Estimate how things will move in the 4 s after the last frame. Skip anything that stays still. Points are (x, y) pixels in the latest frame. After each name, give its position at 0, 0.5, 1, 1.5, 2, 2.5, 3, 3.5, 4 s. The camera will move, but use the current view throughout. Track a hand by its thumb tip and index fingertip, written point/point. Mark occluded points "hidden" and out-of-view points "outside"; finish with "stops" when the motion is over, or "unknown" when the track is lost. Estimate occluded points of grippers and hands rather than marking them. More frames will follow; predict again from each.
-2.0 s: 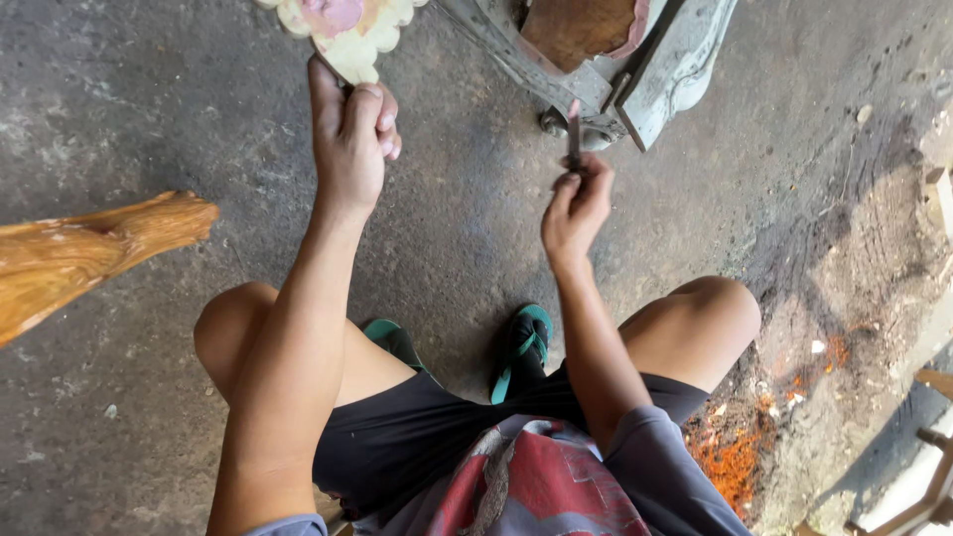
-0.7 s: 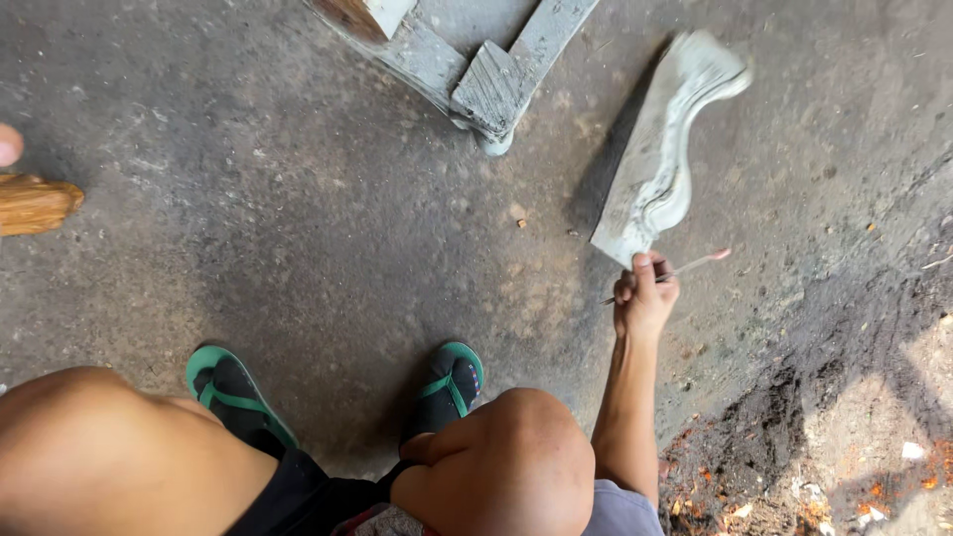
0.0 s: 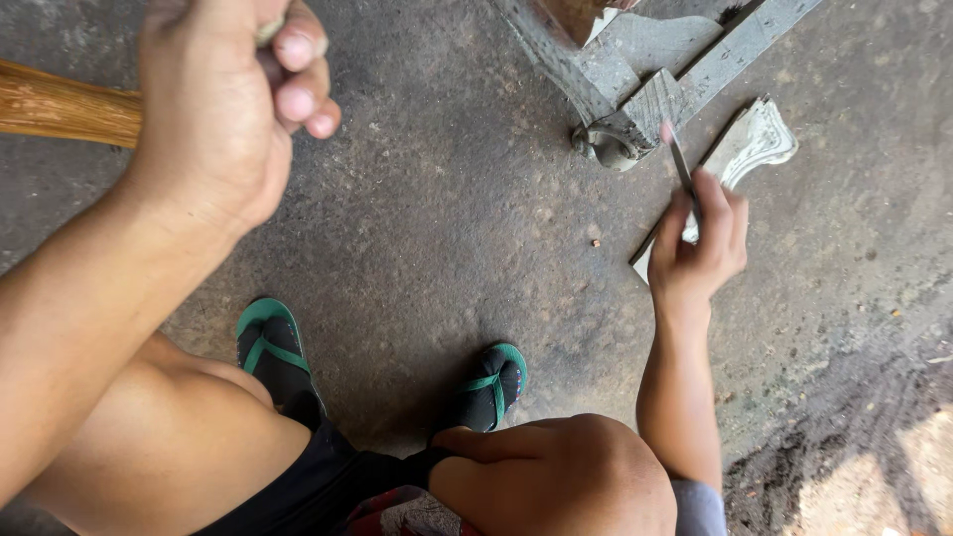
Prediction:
scalloped wooden palette with pink putty: (271, 27) outside outside outside outside (257, 7) (258, 11) (246, 14) (242, 19)
small knife with dark handle: (683, 176) (677, 28) (643, 56) (656, 67) (637, 63) (649, 59) (656, 53) (623, 47) (649, 58)
left hand: outside/(265, 29) (250, 32)/(267, 8) (246, 32)/outside (248, 31)/outside (258, 35)/(263, 5) (262, 46)/(263, 27) (265, 54)/(261, 53) (256, 52)/(256, 60) (256, 57)/(255, 107)
right hand: (688, 199)/(697, 180) (681, 68)/(672, 31) (631, 94)/(640, 60) (659, 99)/(653, 69) (638, 101)/(631, 63) (660, 102)/(646, 66) (662, 86)/(654, 57) (622, 92)/(621, 53) (668, 87)/(646, 55)

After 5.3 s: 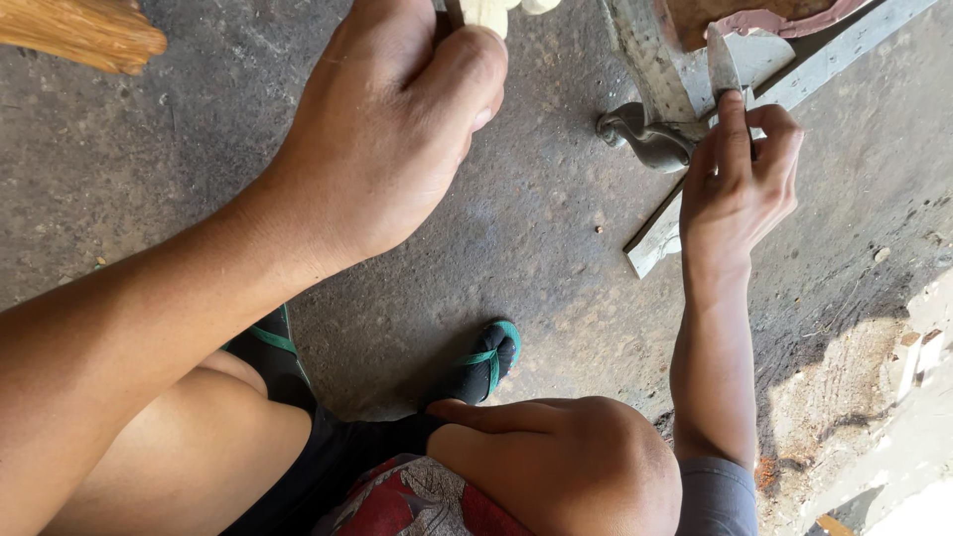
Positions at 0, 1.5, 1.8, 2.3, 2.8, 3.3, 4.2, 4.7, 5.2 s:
scalloped wooden palette with pink putty: (494, 10) (512, 4) (512, 4) (482, 133) (585, 147) outside outside (526, 65) (495, 79)
small knife with dark handle: (727, 85) (715, 109) (705, 155) (680, 285) (688, 240) (693, 232) (569, 44) (660, 117) (654, 115)
left hand: (484, 50)/(467, 113) (491, 55)/(475, 73) (462, 88)/(475, 38) (415, 187)/(395, 172) (520, 229)/(521, 216) (455, 119)/(479, 95) (423, 65)/(475, 30) (481, 139)/(479, 133) (469, 136)/(461, 131)
right hand: (735, 122)/(732, 89) (735, 130)/(726, 116) (723, 194)/(719, 175) (678, 290)/(685, 277) (686, 260)/(691, 251) (697, 250)/(716, 229) (604, 173)/(608, 92) (635, 158)/(660, 133) (620, 146)/(659, 123)

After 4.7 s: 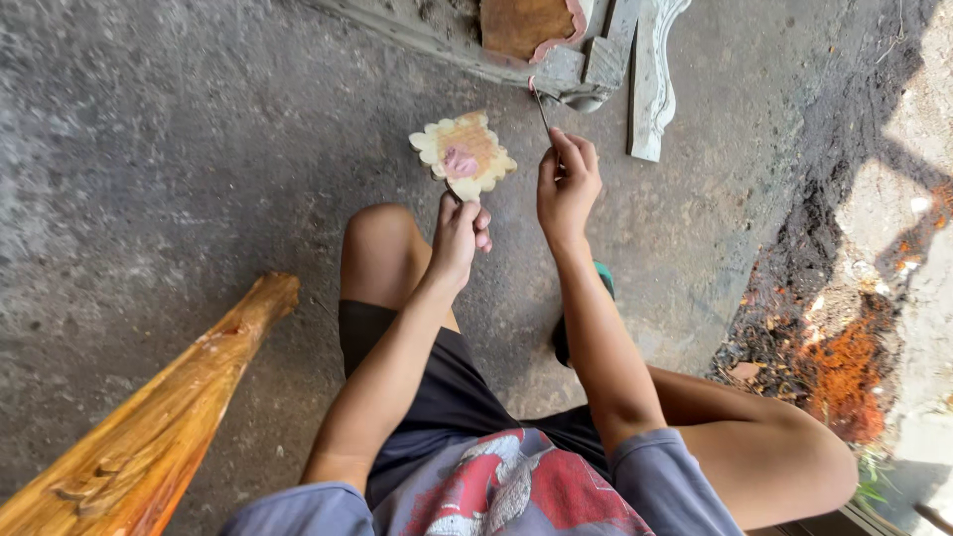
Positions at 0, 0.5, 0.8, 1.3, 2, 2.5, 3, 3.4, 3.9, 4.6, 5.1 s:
scalloped wooden palette with pink putty: (463, 153) (457, 161) (458, 161) (462, 163) (459, 165) (462, 166) (454, 164) (456, 164) (449, 161) (452, 159) (440, 157)
small knife with dark handle: (545, 122) (549, 107) (546, 113) (537, 119) (528, 120) (537, 123) (505, 111) (511, 114) (498, 103) (505, 99) (481, 101)
right hand: (552, 151)/(552, 131) (547, 136)/(554, 112) (542, 145)/(547, 119) (531, 152)/(536, 126) (522, 146)/(530, 129) (534, 147)/(536, 131) (493, 136)/(505, 119) (505, 138)/(513, 120) (486, 128)/(498, 108) (495, 122)/(505, 106) (466, 124)/(478, 106)

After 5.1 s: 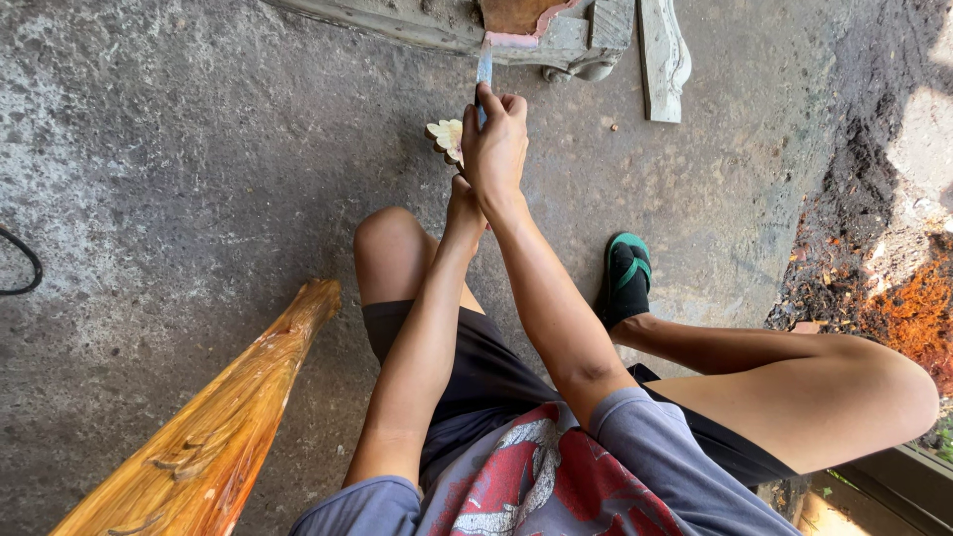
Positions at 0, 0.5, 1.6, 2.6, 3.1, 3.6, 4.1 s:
scalloped wooden palette with pink putty: (450, 141) (470, 139) (512, 164) (425, 161) (415, 163) stops
small knife with dark handle: (484, 77) hidden (573, 207) (489, 14) outside outside outside
left hand: (496, 177)/(490, 191) (486, 174)/(483, 176) (524, 239)/(526, 218) (448, 206)/(449, 202) (441, 206)/(440, 202) stops
right hand: (472, 105)/(482, 84) (512, 131)/(510, 110) (608, 224)/(590, 210) (545, 63)/(510, 39) (511, 15)/outside (535, 1)/outside outside

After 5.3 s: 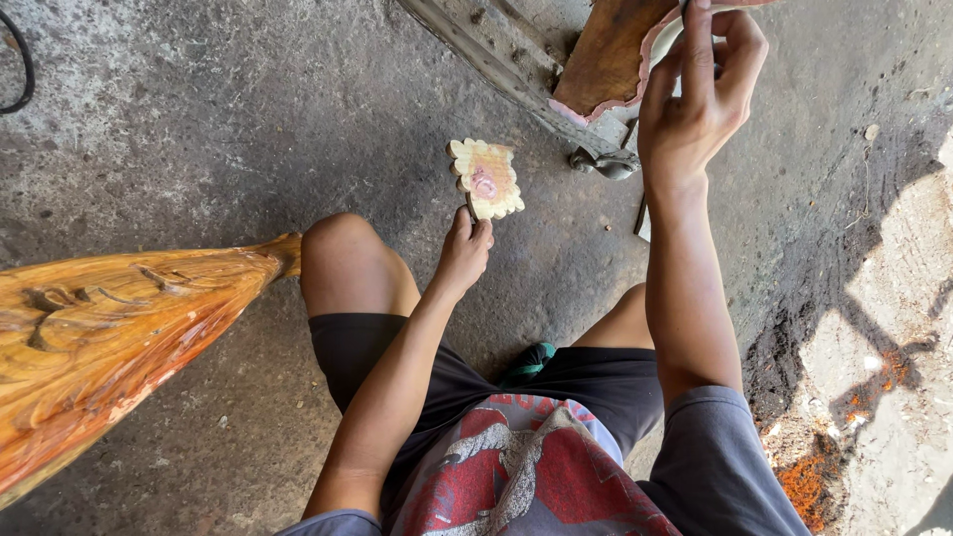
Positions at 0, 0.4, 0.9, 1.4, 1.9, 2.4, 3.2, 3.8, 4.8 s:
small knife with dark handle: (688, 10) (699, 30) (716, 40) (708, 35) (719, 41) (731, 47) (709, 46) (732, 48) hidden
right hand: (686, 53)/outside (698, 53)/outside (708, 67)/outside (708, 55)/outside (722, 46)/outside (736, 61)/outside (725, 50)/(681, 6) (742, 64)/(687, 3) (650, 174)/(630, 160)

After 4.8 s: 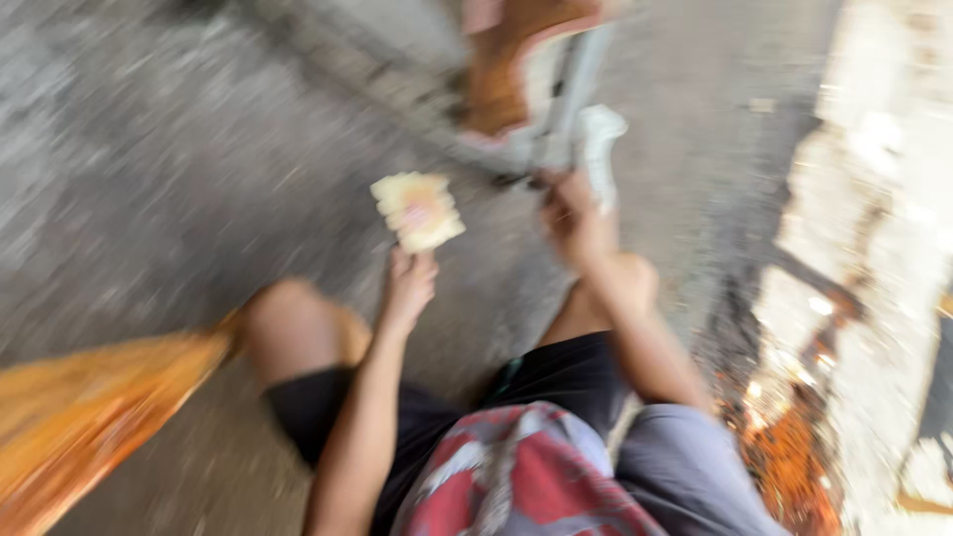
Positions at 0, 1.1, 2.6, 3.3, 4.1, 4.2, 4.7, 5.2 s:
scalloped wooden palette with pink putty: (417, 210) (431, 223) (435, 205) (385, 203) (383, 206) (385, 208) stops
small knife with dark handle: hidden (531, 251) (467, 250) (502, 52) (499, 53) (500, 59) (525, 54) (547, 73)
left hand: (422, 244)/(423, 260) (419, 257)/(423, 273) (430, 265)/(431, 242) (406, 247)/(403, 249) (404, 253)/(403, 247) stops
right hand: (561, 180)/(541, 171) (541, 271)/(537, 251) (488, 260)/(475, 248) (533, 78)/(504, 50) (541, 81)/(504, 50) (535, 79)/(501, 55) (558, 57)/(519, 44) (565, 82)/(521, 55)

